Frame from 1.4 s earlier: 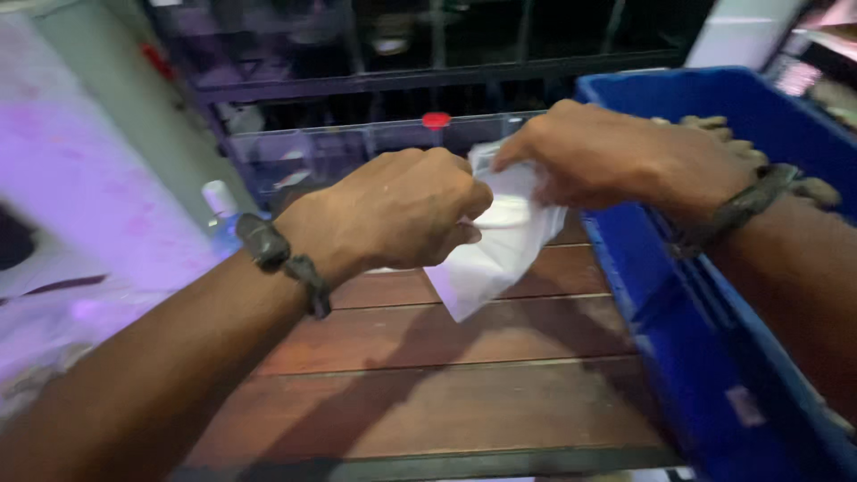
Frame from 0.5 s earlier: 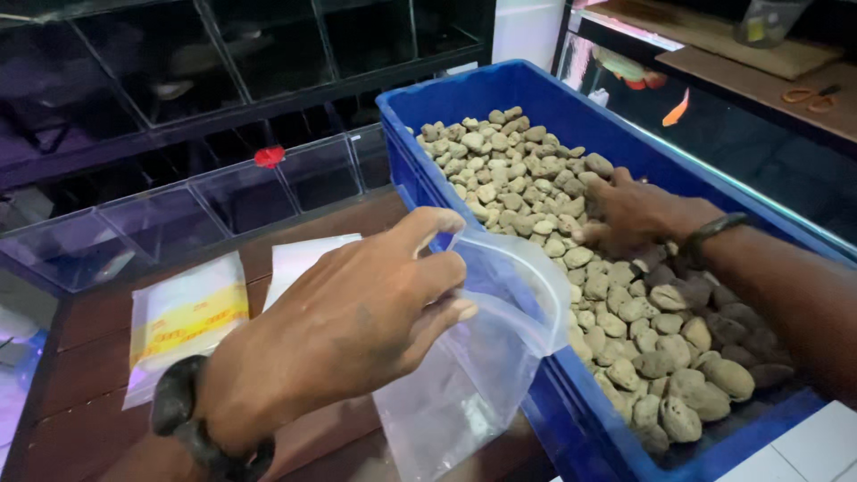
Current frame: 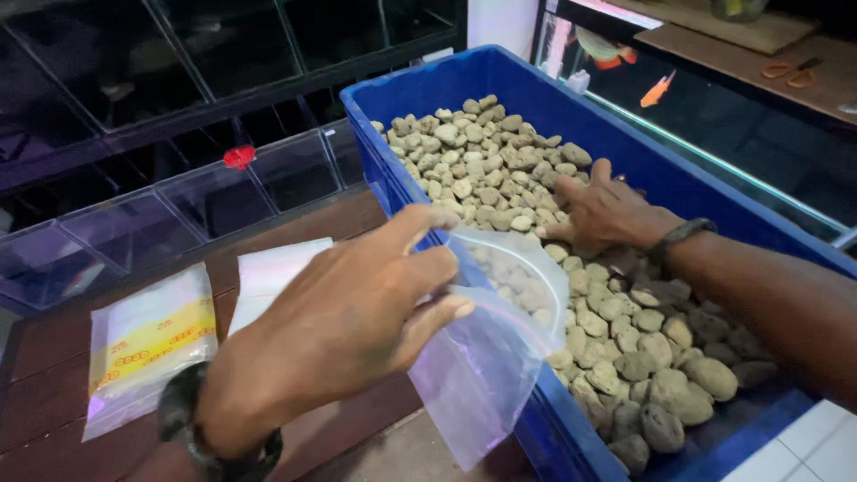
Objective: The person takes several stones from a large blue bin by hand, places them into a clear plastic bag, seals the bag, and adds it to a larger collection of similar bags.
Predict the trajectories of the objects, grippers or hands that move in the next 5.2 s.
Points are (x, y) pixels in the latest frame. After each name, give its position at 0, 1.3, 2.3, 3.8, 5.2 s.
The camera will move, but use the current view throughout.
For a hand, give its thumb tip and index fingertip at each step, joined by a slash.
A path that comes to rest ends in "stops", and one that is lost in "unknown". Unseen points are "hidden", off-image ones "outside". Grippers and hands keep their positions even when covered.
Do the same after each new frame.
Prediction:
clear plastic zip bag: (485, 345) (480, 321) (452, 340) (457, 323) (449, 327)
handful of beige stones: hidden hidden (462, 243) (437, 375) (420, 389)
left hand: (466, 313)/(435, 306) (445, 318)/(413, 317) (430, 320)/(411, 301) (431, 328)/(410, 327) (423, 332)/(403, 331)
right hand: (539, 235)/(559, 201) (553, 247)/(554, 224) (440, 279)/(428, 261) (514, 193)/(544, 180) (531, 266)/(537, 239)

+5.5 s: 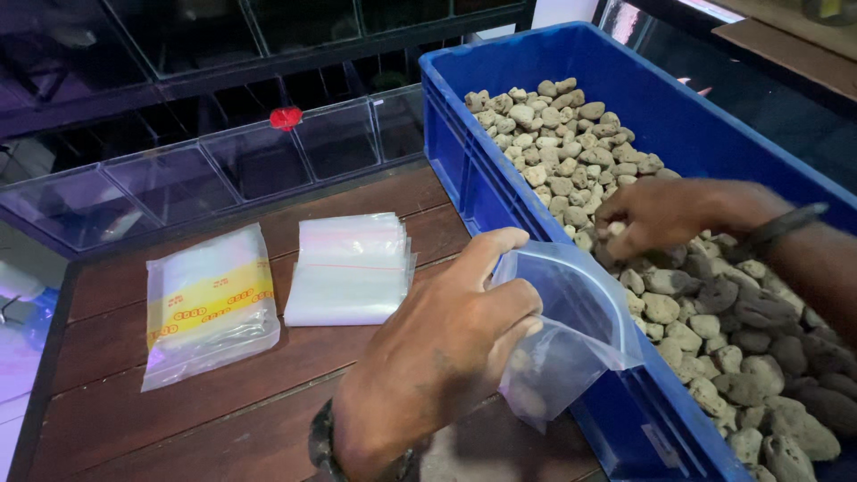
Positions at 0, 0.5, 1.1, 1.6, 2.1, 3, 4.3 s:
clear plastic zip bag: (565, 332) (561, 344) (552, 330) (551, 316) (551, 314) (546, 317) (535, 333)
handful of beige stones: (616, 236) (560, 257) hidden hidden hidden hidden hidden
handful of beige stones: hidden hidden hidden hidden hidden (656, 233) (554, 276)
left hand: (533, 323)/(515, 329) (531, 316)/(536, 302) (528, 313)/(516, 314) (523, 308)/(510, 309) (527, 312)/(519, 312) (527, 311)/(514, 313) (526, 306)/(522, 304)
right hand: (607, 250)/(603, 245) (543, 290)/(526, 267) (550, 227)/(559, 260) (656, 298)/(628, 253) (656, 300)/(615, 262) (655, 256)/(636, 238) (551, 309)/(507, 255)

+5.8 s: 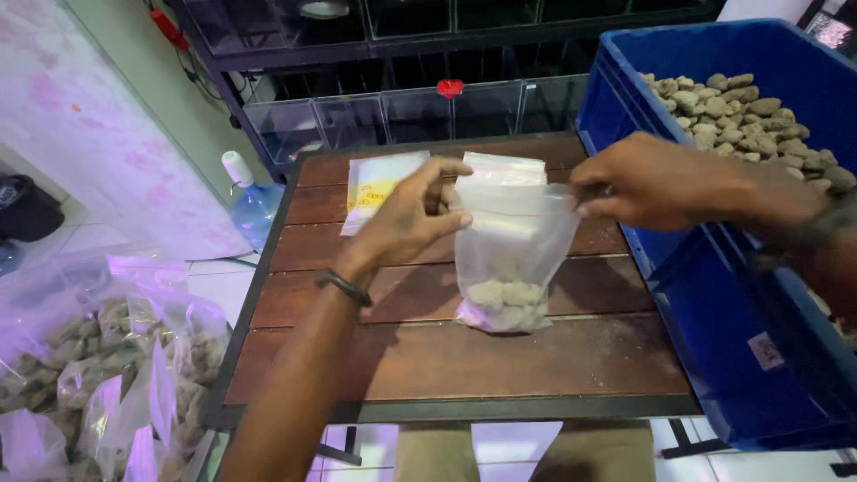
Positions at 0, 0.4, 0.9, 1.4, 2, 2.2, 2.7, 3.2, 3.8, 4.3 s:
clear plastic zip bag: (510, 254) (501, 255) (503, 258) (501, 259) (504, 261) (498, 265) (503, 259) (498, 261) stops
left hand: (471, 223)/(473, 180) (489, 257)/(487, 245) (469, 250)/(465, 254) (464, 240)/(461, 243) (489, 244)/(486, 254) (481, 243)/(480, 249) (484, 226)/(483, 231) (482, 229)/(481, 225) (468, 223)/(466, 226) (492, 225)/(490, 206)
right hand: (581, 214)/(578, 214) (546, 179)/(540, 154) (543, 261)/(540, 265) (559, 247)/(548, 252) (544, 242)/(538, 251) (536, 243)/(534, 253) (524, 234)/(533, 226) (518, 227)/(522, 221) (515, 230)/(514, 223) (516, 221)/(516, 216)

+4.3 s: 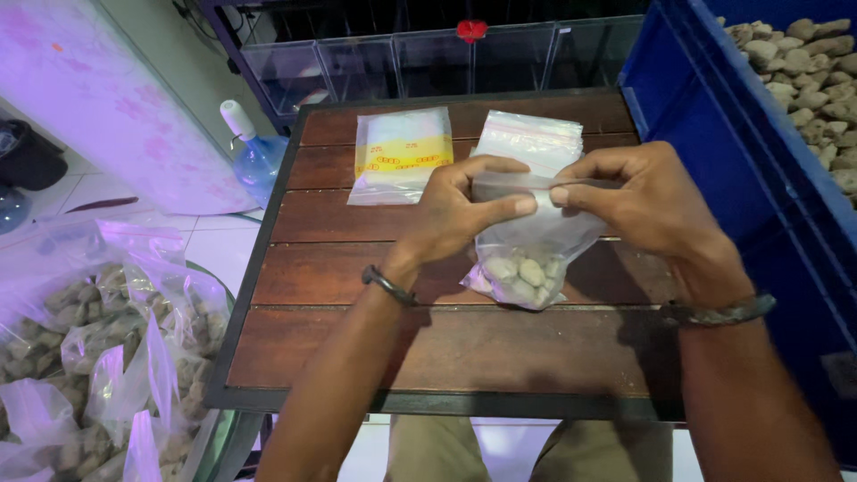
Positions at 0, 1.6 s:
clear plastic zip bag: (529, 241) (327, 313)
left hand: (529, 204)/(526, 179) (287, 377)/(302, 325)

